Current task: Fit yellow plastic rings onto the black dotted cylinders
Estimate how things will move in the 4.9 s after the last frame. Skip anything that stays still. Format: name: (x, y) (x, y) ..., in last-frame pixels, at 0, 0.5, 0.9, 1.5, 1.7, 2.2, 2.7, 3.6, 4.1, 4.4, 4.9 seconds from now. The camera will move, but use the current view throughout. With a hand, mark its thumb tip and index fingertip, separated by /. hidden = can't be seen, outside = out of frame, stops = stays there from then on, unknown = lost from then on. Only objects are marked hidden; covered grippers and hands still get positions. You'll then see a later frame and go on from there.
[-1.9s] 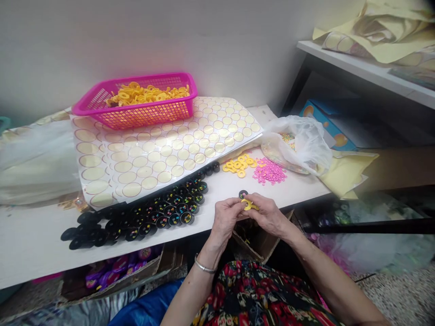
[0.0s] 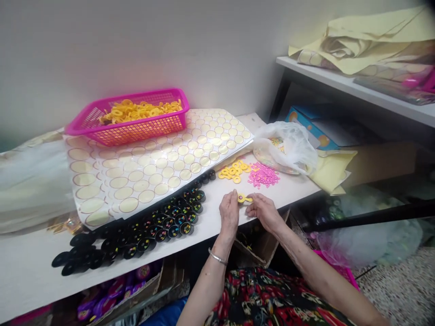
black dotted cylinder: (241, 201) (244, 213) (254, 221) (254, 240) hidden hidden hidden hidden hidden hidden hidden
yellow plastic ring with tab: (243, 199) (245, 210) (255, 218) (255, 237) hidden hidden hidden hidden hidden hidden hidden
yellow plastic ring with tab: hidden hidden hidden hidden hidden hidden hidden hidden hidden (239, 176) (238, 203)
left hand: (237, 195)/(240, 196) (249, 213)/(251, 208) (253, 223)/(258, 223) (216, 207)/(219, 199) (203, 199)/(207, 197) (226, 198)/(232, 192) (238, 200)/(234, 189) (237, 200)/(238, 198) (240, 203)/(237, 194) (241, 202)/(235, 190) (236, 201)/(233, 200)
right hand: (252, 195)/(249, 199) (250, 212)/(247, 202) (251, 229)/(244, 217) (254, 246)/(248, 236) (251, 237)/(249, 238) (261, 227)/(258, 228) (260, 189)/(258, 192) (235, 196)/(230, 196) (237, 181)/(240, 181) (241, 179)/(240, 182) (244, 207)/(234, 201)

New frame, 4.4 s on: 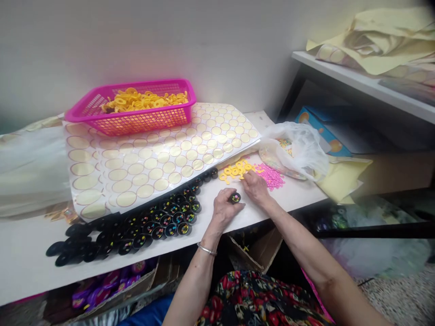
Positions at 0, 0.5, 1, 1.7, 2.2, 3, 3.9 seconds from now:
black dotted cylinder: (235, 197) (237, 197) (237, 197) (237, 196) (237, 201) (260, 233) (255, 232)
yellow plastic ring with tab: (243, 176) (241, 206) (238, 195) (238, 199) (238, 199) (260, 230) (256, 229)
left hand: (244, 203)/(238, 190) (240, 204)/(236, 201) (228, 192)/(224, 189) (237, 192)/(236, 198) (236, 194)/(238, 199) (268, 247)/(269, 228) (265, 242)/(267, 231)
right hand: (245, 179)/(244, 182) (247, 211)/(238, 203) (235, 201)/(237, 195) (241, 191)/(235, 194) (238, 191)/(237, 196) (260, 212)/(248, 220) (255, 233)/(247, 221)

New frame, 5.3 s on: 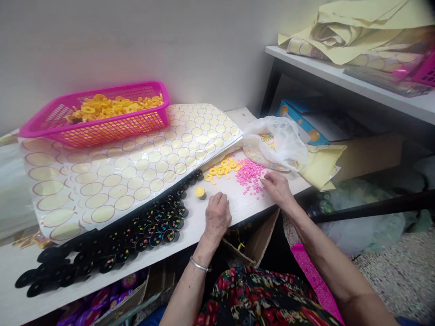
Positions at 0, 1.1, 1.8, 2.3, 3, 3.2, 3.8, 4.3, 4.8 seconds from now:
black dotted cylinder: (201, 194) (201, 194) (201, 194) (201, 194) (211, 199) (226, 213) hidden hidden hidden
yellow plastic ring with tab: (200, 191) (200, 191) (200, 191) (200, 191) (212, 196) (227, 211) hidden hidden hidden
left hand: (225, 202)/(229, 199) (245, 179)/(250, 176) (231, 189)/(235, 187) (206, 209)/(201, 203) (219, 199)/(212, 195) (231, 217)/(229, 212) (244, 241)/(247, 233) (188, 213)/(183, 218) (216, 207)/(219, 209)
right hand: (262, 180)/(263, 182) (250, 172)/(248, 173) (271, 192)/(269, 194) (253, 192)/(252, 197) (255, 204)/(253, 208) (255, 206)/(254, 210) (256, 205)/(254, 211) (254, 201)/(253, 208) (254, 202)/(252, 207)

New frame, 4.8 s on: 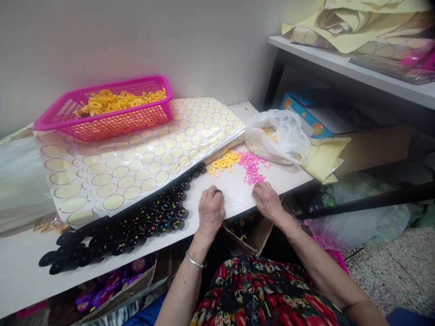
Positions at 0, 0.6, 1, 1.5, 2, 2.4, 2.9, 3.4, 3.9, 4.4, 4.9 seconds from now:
black dotted cylinder: (218, 193) (229, 192) (227, 190) (227, 190) (227, 190) (227, 190) (227, 190) (227, 191) stops
left hand: (218, 197)/(221, 199) (234, 195)/(231, 189) (232, 194)/(229, 187) (241, 199)/(238, 189) (251, 179)/(253, 180) (269, 200)/(262, 183) (263, 203)/(262, 196) (234, 195)/(224, 185) (230, 197)/(232, 189) stops
right hand: (255, 194)/(254, 198) (255, 193)/(254, 197) (244, 184)/(252, 161) (244, 162)/(244, 165) (261, 151)/(258, 160) (288, 152)/(276, 155) (266, 184)/(265, 185) (239, 186)/(238, 189) (228, 190)/(226, 192) (231, 189)/(229, 196) (232, 192)/(231, 194)

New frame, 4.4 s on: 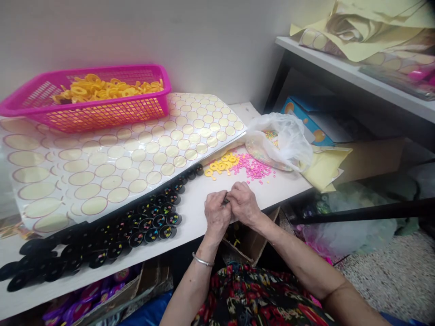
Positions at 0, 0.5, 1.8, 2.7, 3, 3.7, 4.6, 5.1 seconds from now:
left hand: (228, 201)/(230, 194) (231, 203)/(231, 193) (232, 202)/(231, 195) (227, 192)/(230, 193) (228, 190)/(231, 193) (230, 188)/(228, 197) (230, 187)/(228, 198) (234, 192)/(232, 195)
right hand: (230, 195)/(227, 202) (231, 198)/(230, 200) (231, 201)/(233, 199) (232, 197)/(227, 195) (231, 189)/(226, 195) (228, 195)/(225, 197) (229, 188)/(229, 194) (229, 188)/(230, 194)

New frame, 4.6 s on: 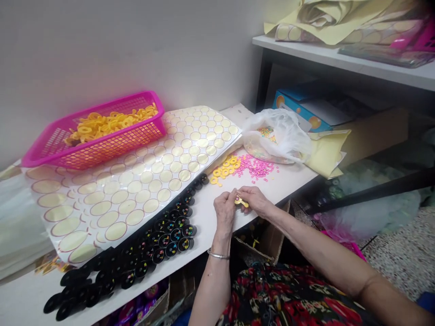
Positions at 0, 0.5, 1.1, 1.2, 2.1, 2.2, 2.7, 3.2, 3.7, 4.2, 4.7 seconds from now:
black dotted cylinder: (238, 203) (239, 203) (280, 249) (287, 255) (298, 271) (300, 274) (294, 275) (281, 271) (276, 259) hidden hidden
yellow plastic ring with tab: (240, 201) (242, 201) (282, 245) (289, 251) (298, 267) (300, 270) (294, 271) (282, 267) (277, 255) hidden hidden
black dotted cylinder: (184, 244) (184, 244) (184, 244) (184, 244) (184, 244) (184, 244) (184, 244) (184, 244) (184, 244) (186, 244) (199, 242)
left hand: (236, 190)/(236, 201) (240, 194)/(239, 198) (291, 255)/(285, 241) (296, 261)/(290, 248) (303, 276)/(298, 263) (304, 277)/(299, 265) (296, 274)/(297, 269) (284, 272)/(281, 263) (271, 261)/(275, 259) (197, 248)/(182, 246) (206, 243)/(195, 242)
right hand: (235, 191)/(236, 198) (235, 192)/(238, 197) (305, 265)/(277, 233) (316, 276)/(283, 240) (301, 290)/(282, 253) (302, 290)/(283, 255) (299, 287)/(278, 258) (289, 299)/(265, 256) (275, 270)/(270, 258) (259, 238)/(254, 238) (236, 217)/(235, 220)

